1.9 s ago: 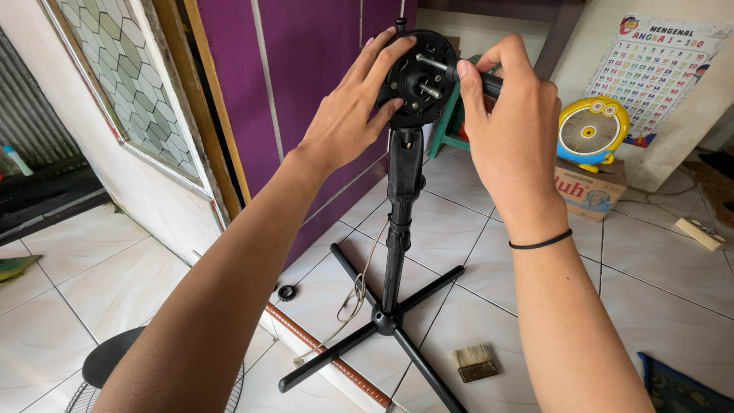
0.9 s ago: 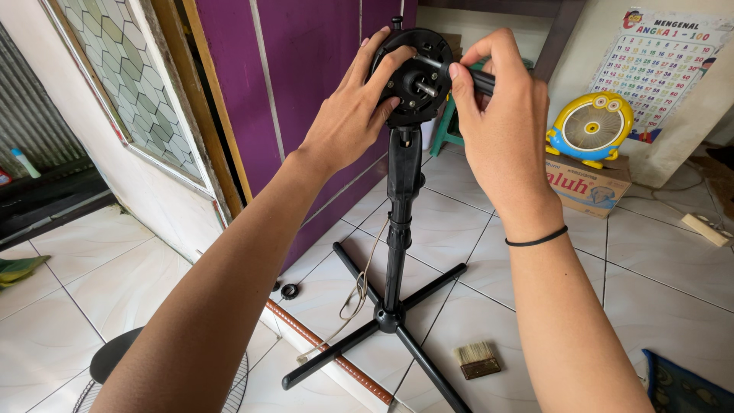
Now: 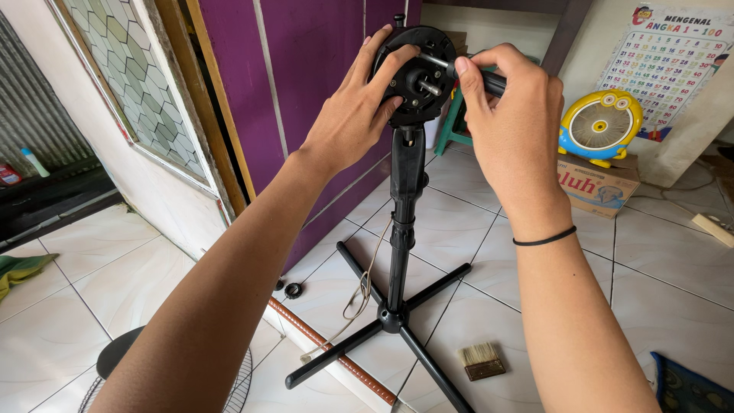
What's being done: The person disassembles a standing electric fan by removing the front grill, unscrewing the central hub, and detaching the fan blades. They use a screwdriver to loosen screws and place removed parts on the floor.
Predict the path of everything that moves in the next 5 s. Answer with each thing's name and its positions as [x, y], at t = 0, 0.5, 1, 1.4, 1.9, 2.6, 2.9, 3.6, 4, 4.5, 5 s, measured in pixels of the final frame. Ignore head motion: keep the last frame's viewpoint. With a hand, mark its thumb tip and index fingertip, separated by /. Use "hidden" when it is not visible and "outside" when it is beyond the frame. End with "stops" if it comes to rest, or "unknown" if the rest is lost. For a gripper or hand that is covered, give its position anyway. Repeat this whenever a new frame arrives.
left hand: [400, 99]/[415, 50] [399, 102]/[414, 51] [398, 102]/[411, 48] [403, 79]/[418, 40] [406, 63]/[420, 40] [412, 57]/[417, 42] stops
right hand: [456, 61]/[468, 71] [455, 62]/[477, 60] [458, 61]/[478, 62] [457, 63]/[476, 59] [454, 61]/[473, 59] [454, 64]/[477, 55] [460, 63]/[478, 59] [461, 61]/[480, 64] [463, 66]/[480, 64] [463, 68]/[474, 71] [464, 67]/[478, 71]

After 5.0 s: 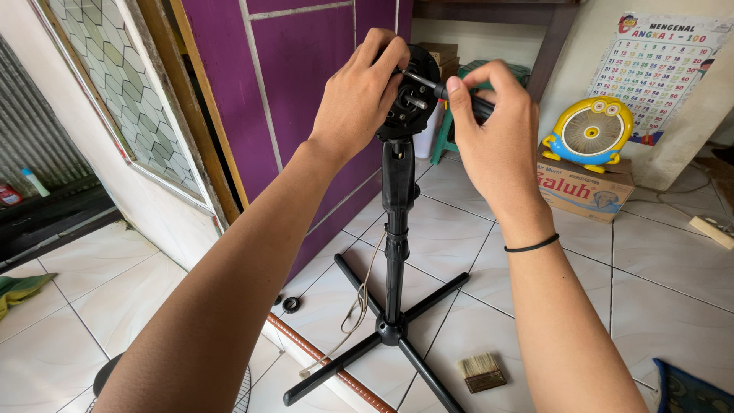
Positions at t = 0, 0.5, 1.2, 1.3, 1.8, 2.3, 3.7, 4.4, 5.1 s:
black-handled screwdriver: [452, 95] [449, 103] [444, 101] [447, 102] [445, 99] [445, 100] [438, 109] [432, 95] [428, 87]
right hand: [448, 84]/[463, 88] [444, 100]/[450, 97] [431, 96]/[449, 92] [437, 95]/[446, 104] [434, 102]/[444, 91] [437, 98]/[445, 92] [432, 111]/[423, 92] [428, 98]/[409, 71] [441, 88]/[415, 74]

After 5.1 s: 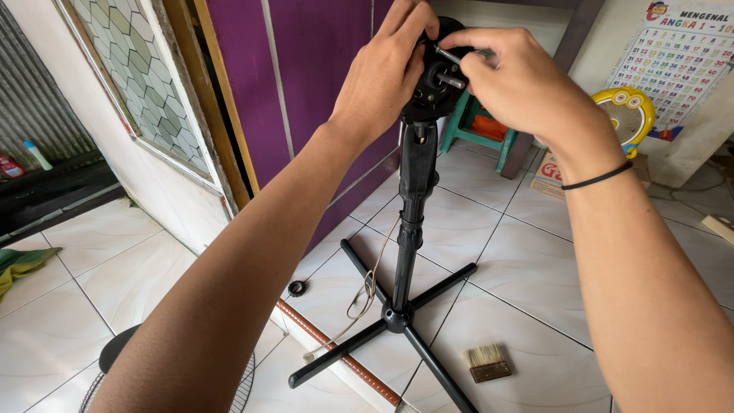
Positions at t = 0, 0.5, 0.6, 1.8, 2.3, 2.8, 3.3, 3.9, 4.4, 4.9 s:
black-handled screwdriver: [459, 62] [490, 83] [492, 94] [379, 197] [316, 228] [282, 249] [295, 262] [299, 269] [313, 266] [282, 277]
small silver screw: [434, 46] [446, 41] [450, 46] [351, 168] [287, 206] hidden hidden hidden hidden hidden
left hand: [420, 49]/[430, 36] [432, 43]/[437, 33] [434, 45]/[441, 38] [348, 166]/[351, 171] [283, 203]/[286, 210] [264, 243]/[270, 248] [264, 276]/[262, 271] [283, 275]/[279, 269] [304, 273]/[294, 266] [256, 284]/[252, 274]
right hand: [474, 63]/[445, 48] [497, 80]/[457, 40] [499, 86]/[457, 46] [376, 201]/[358, 169] [306, 231]/[302, 219] [261, 254]/[269, 253] [281, 268]/[285, 266] [287, 274]/[291, 273] [301, 271]/[305, 270] [273, 281]/[277, 278]

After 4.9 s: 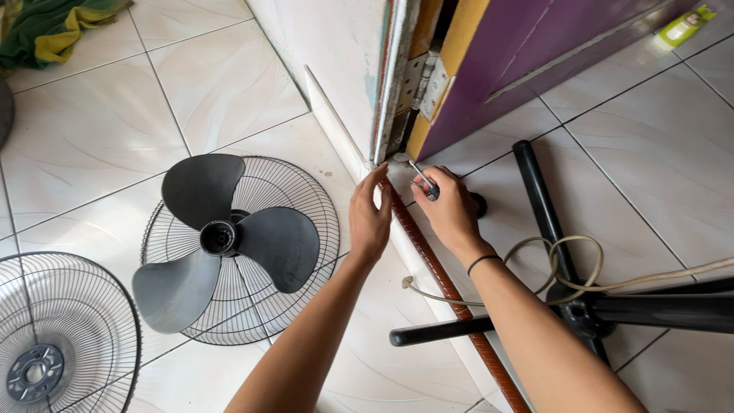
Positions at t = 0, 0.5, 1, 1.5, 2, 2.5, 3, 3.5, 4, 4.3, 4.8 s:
black-handled screwdriver: [429, 187] [407, 175] [409, 177] [485, 184] [487, 197] [453, 191] [474, 218] [619, 271] hidden hidden hidden
black plastic ring nut: [477, 205] [477, 205] [477, 205] [470, 200] [467, 202] [428, 194] [431, 199] [431, 199] [431, 199] hidden hidden
small black blade knob: [439, 181] [439, 181] [439, 181] [439, 181] [447, 180] [411, 176] [416, 181] [416, 181] [416, 181] [416, 181] hidden
left hand: [387, 183]/[385, 164] [388, 191]/[382, 166] [391, 191]/[389, 167] [400, 202]/[398, 172] [453, 211]/[455, 182] [420, 208]/[419, 177] [421, 228]/[410, 184] [553, 284]/[557, 202] unknown
right hand: [414, 188]/[420, 185] [394, 177]/[400, 174] [396, 179]/[402, 177] [462, 185]/[476, 179] [473, 197]/[483, 193] [437, 188]/[446, 189] [466, 217]/[468, 196] [597, 275]/[607, 230] unknown

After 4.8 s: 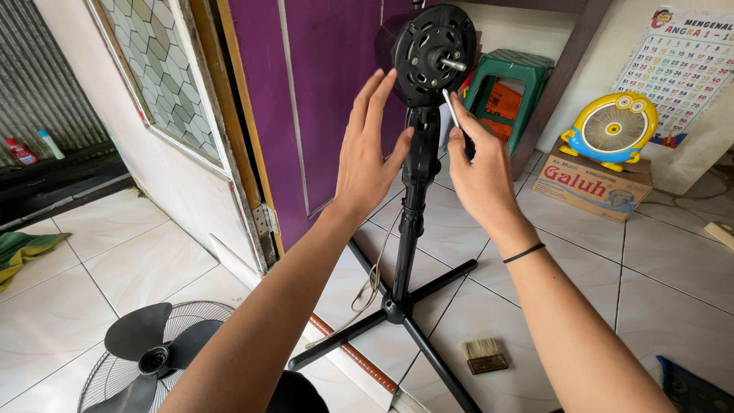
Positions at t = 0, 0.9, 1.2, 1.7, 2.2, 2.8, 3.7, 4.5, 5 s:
black-handled screwdriver: [461, 131] [470, 104] [469, 102] [455, 87] [447, 81] [445, 71] [440, 78] [447, 69] [453, 69]
left hand: [410, 131]/[390, 68] [425, 103]/[411, 22] [426, 100]/[411, 20] [426, 104]/[411, 20] [427, 103]/[413, 20] [431, 104]/[413, 18] [422, 102]/[418, 15] [421, 106]/[410, 17] [419, 105]/[408, 14]
right hand: [450, 128]/[451, 92] [455, 95]/[451, 92] [455, 92]/[451, 89] [447, 91]/[443, 73] [436, 74]/[436, 79] [450, 56]/[443, 69] [447, 63]/[447, 94] [451, 64]/[451, 64] [449, 61]/[459, 71]

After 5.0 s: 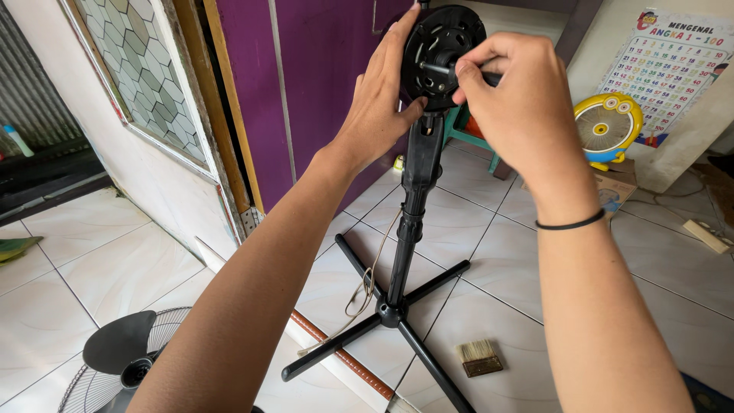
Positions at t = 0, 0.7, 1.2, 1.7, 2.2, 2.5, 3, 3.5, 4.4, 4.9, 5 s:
left hand: [423, 108]/[414, 11] [415, 109]/[412, 12] [417, 108]/[416, 15] [417, 109]/[417, 16] [417, 105]/[418, 13] [418, 101]/[414, 9] [419, 86]/[438, 28] [414, 81]/[432, 15] [419, 76]/[414, 18] stops
right hand: [461, 65]/[471, 76] [461, 46]/[470, 78] [453, 52]/[476, 64] [457, 53]/[477, 67] [453, 55]/[474, 63] [457, 58]/[479, 66] [456, 53]/[478, 67] [457, 57]/[477, 70] stops

